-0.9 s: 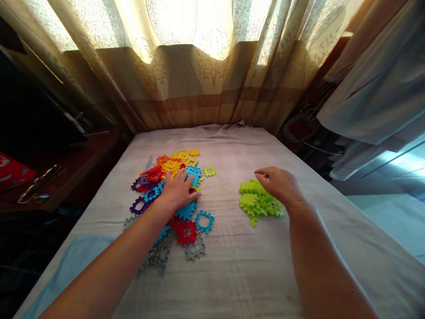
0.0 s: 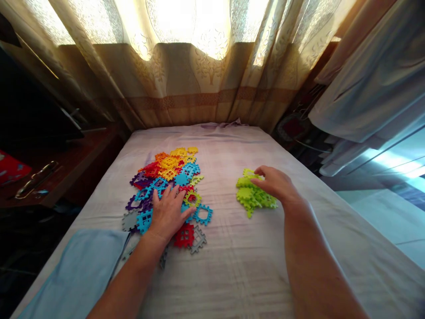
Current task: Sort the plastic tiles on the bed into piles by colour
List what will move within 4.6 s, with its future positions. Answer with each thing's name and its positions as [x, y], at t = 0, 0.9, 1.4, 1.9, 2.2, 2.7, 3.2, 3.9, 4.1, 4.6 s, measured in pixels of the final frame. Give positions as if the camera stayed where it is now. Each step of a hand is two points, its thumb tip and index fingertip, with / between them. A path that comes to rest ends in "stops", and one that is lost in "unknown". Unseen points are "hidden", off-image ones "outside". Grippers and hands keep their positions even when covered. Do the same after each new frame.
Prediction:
green ring tile: [192, 199] [202, 199] [251, 181] hidden hidden hidden hidden hidden hidden hidden
green cut-out tile: [197, 180] [197, 180] [197, 180] [197, 180] [194, 182] [217, 184] hidden hidden hidden hidden
pile of green tiles: [255, 195] [255, 195] [255, 195] [255, 195] [255, 195] [255, 195] [252, 190] [249, 148] [251, 143] [254, 149]
left hand: [193, 206]/[187, 193] [203, 208]/[198, 191] [183, 197]/[181, 187] [183, 198]/[182, 192] [183, 198]/[183, 191] [184, 198]/[183, 192] [183, 198]/[183, 192] [182, 200]/[182, 192] [181, 201]/[181, 192] [173, 190]/[178, 185]
right hand: [251, 180]/[253, 174] [210, 196]/[206, 200] [260, 180]/[256, 183] [219, 182]/[215, 181] [201, 182]/[194, 179] [222, 185]/[224, 183] [237, 205]/[242, 185] [241, 151]/[247, 146] [242, 147]/[249, 142] [220, 176]/[218, 167]

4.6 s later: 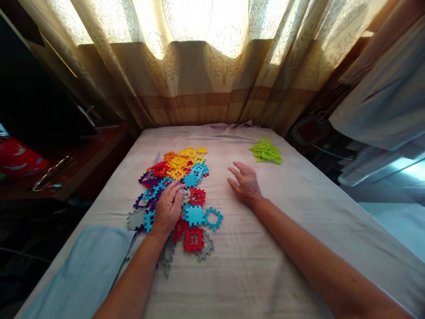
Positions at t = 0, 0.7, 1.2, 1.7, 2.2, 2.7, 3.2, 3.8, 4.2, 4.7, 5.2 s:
solid blue square tile: [194, 215] [194, 215] [194, 215] [194, 215] [194, 215] [194, 215] [194, 215] [232, 209] [245, 209] [247, 218] hidden
blue four-pane window tile: hidden [171, 234] [171, 234] [171, 234] [171, 234] [171, 234] [171, 234] [171, 234] [171, 234] [185, 241] [235, 211]
heap of mixed-colour tiles: [176, 195] [177, 195] [180, 202] [179, 202] [182, 202] [179, 202] [178, 201] stops
left hand: [180, 192]/[186, 187] [172, 201]/[163, 189] [185, 164]/[177, 157] [190, 158]/[185, 159] [203, 166]/[199, 159] [187, 212]/[186, 191] [181, 234]/[166, 208] [174, 247]/[165, 229] [172, 245]/[165, 231] [185, 250]/[178, 228] [188, 255]/[183, 226]
right hand: [229, 180]/[227, 170] [202, 215]/[204, 201] [217, 201]/[212, 196] [218, 201]/[213, 195] [217, 202]/[213, 196] [218, 203]/[213, 197] [202, 227]/[209, 215] [233, 213]/[237, 204] [246, 212]/[249, 205] [197, 245]/[193, 236] [239, 211]/[240, 204]

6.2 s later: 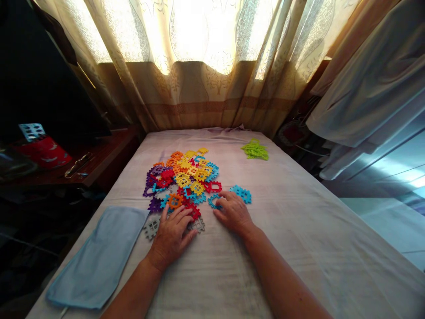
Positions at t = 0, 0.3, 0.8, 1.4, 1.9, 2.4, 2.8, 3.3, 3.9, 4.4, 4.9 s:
blue round-hole tile: [214, 201] [231, 197] [243, 194] [243, 194] hidden hidden hidden hidden hidden hidden hidden
blue triangle tile: [198, 198] [198, 198] [198, 198] [198, 201] [211, 199] [246, 187] hidden hidden hidden hidden hidden
blue cut-out square tile: hidden hidden hidden hidden [195, 197] [195, 197] [195, 197] [195, 197] [247, 186] hidden hidden
blue frame tile: hidden hidden hidden hidden hidden [165, 201] [165, 201] [165, 201] [165, 201] [166, 203] [181, 208]
left hand: [195, 229]/[195, 222] [194, 229]/[194, 222] [197, 233]/[196, 215] [195, 232]/[197, 218] [195, 231]/[197, 218] [194, 230]/[196, 217] [192, 228]/[196, 216] [186, 220]/[188, 210] [168, 209]/[167, 197] [166, 208]/[165, 201] [175, 208]/[174, 204]
right hand: [217, 210]/[216, 207] [240, 190]/[235, 196] [257, 189]/[253, 189] [203, 206]/[200, 202] [217, 197]/[215, 200] [256, 182]/[252, 184] [225, 188]/[221, 188] [195, 204]/[195, 203] [245, 187]/[246, 186] [230, 189]/[228, 191] [197, 205]/[195, 195]

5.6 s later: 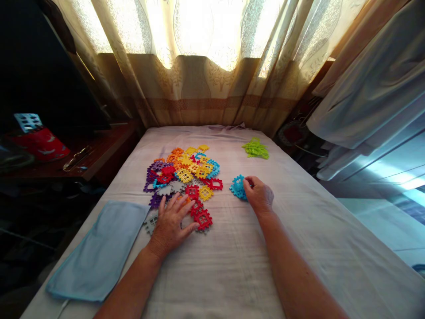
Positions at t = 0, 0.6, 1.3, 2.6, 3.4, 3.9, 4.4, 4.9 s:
blue open-centre tile: hidden hidden hidden hidden [213, 165] [213, 165] [242, 165] [240, 178]
right hand: [245, 180]/[244, 180] [211, 172]/[210, 164] [206, 178]/[210, 172] [210, 174]/[216, 168] [236, 172]/[239, 167] [212, 170]/[214, 167] [248, 164]/[245, 164] [242, 166]/[241, 168]

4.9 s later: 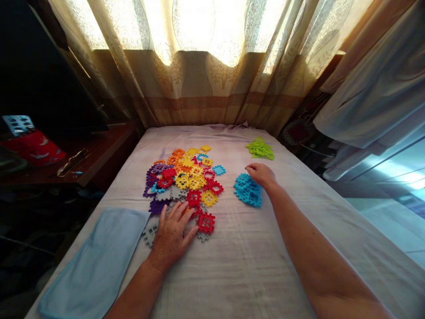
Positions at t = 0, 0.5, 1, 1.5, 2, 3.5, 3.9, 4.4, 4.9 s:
plain blue square tile: [218, 170] [218, 170] [218, 170] [251, 176] [245, 181] hidden hidden hidden hidden
blue arch-window tile: [202, 157] [202, 157] [202, 157] [202, 157] [202, 157] [221, 152] [254, 180] hidden hidden
left hand: [194, 226]/[194, 211] [195, 226]/[194, 210] [194, 226]/[194, 210] [194, 226]/[194, 210] [194, 224]/[194, 209] [187, 216]/[190, 205] [187, 218]/[193, 208] [159, 192]/[151, 183] [154, 184]/[146, 189]
right hand: [247, 168]/[245, 170] [219, 176]/[218, 172] [219, 174]/[221, 174] [260, 170]/[257, 173] [252, 168]/[248, 168] [224, 154]/[222, 152] [263, 180]/[258, 175] [262, 196]/[256, 180] [265, 194]/[262, 181]

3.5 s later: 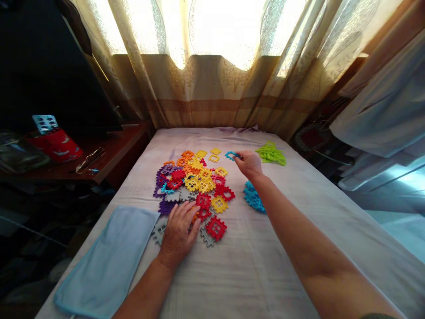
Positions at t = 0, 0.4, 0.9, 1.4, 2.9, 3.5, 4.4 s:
blue arch-window tile: [232, 155] [268, 187] hidden hidden hidden hidden hidden
small blue cut-out tile: [167, 189] [167, 189] [163, 190] [161, 188] [195, 182] [197, 181] hidden
pile of blue tiles: [254, 197] [254, 197] [254, 197] [254, 197] [254, 197] [254, 197] [264, 193]
left hand: [197, 219]/[200, 208] [197, 221]/[202, 211] [169, 192]/[161, 183] [164, 185]/[156, 189] [212, 199]/[209, 187] [198, 183]/[194, 181] [256, 200]/[256, 196]
right hand: [235, 157]/[232, 155] [275, 186]/[269, 180] [274, 202]/[267, 185] [277, 201]/[274, 186] [275, 193]/[270, 190] [278, 193]/[271, 190] [260, 197]/[268, 181]

